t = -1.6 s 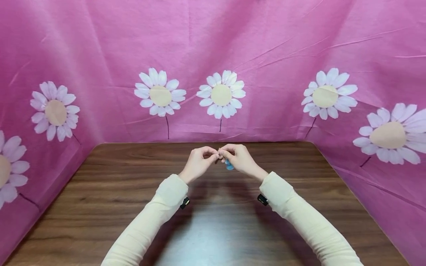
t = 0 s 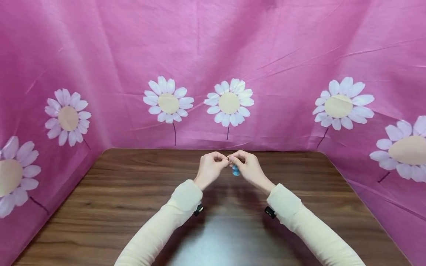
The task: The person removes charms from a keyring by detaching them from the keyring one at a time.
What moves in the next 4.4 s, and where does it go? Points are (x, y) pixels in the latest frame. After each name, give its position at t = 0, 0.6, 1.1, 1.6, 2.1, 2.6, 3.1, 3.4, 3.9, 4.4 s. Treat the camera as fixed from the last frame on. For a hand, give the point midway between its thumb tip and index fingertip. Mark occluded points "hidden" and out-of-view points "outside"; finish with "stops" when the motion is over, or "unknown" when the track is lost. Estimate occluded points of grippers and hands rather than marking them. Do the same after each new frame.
blue charm with gold clasp: (236, 168) (244, 169) (249, 171) (244, 171) (246, 167) (247, 170) (246, 170) (248, 173) (245, 170) (244, 172)
metal keyring with small keys: (228, 160) (235, 159) (237, 164) (232, 163) (231, 158) (234, 163) (234, 163) (236, 164) (235, 161) (231, 162)
left hand: (232, 162) (238, 159) (241, 159) (237, 159) (235, 154) (238, 160) (238, 160) (240, 162) (241, 160) (237, 159)
right hand: (233, 160) (240, 159) (243, 161) (240, 160) (240, 158) (242, 161) stops

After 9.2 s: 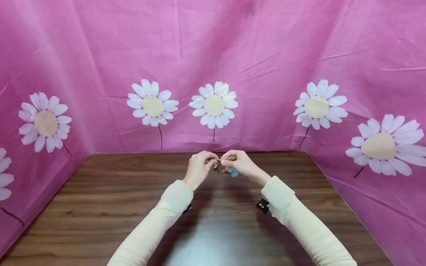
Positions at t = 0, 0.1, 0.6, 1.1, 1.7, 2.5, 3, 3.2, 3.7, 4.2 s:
blue charm with gold clasp: (232, 170) (232, 169) (229, 169) (226, 169) (231, 169) (232, 171) (233, 171) (231, 166) (229, 163) (227, 163)
metal keyring with small keys: (216, 165) (218, 165) (216, 164) (216, 161) (221, 162) (222, 165) (223, 163) (217, 159) (215, 158) (211, 158)
left hand: (221, 160) (222, 160) (220, 158) (218, 156) (224, 157) (226, 161) (225, 159) (222, 157) (219, 155) (214, 151)

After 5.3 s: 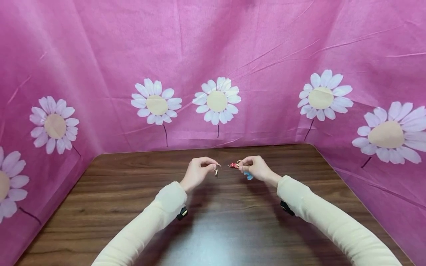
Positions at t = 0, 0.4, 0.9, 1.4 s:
blue charm with gold clasp: (246, 172) (244, 180) (238, 178) (237, 178)
metal keyring with small keys: (217, 170) (220, 183) (209, 178) (205, 177)
left hand: (221, 168) (224, 183) (211, 176) (204, 177)
right hand: (244, 169) (241, 178) stops

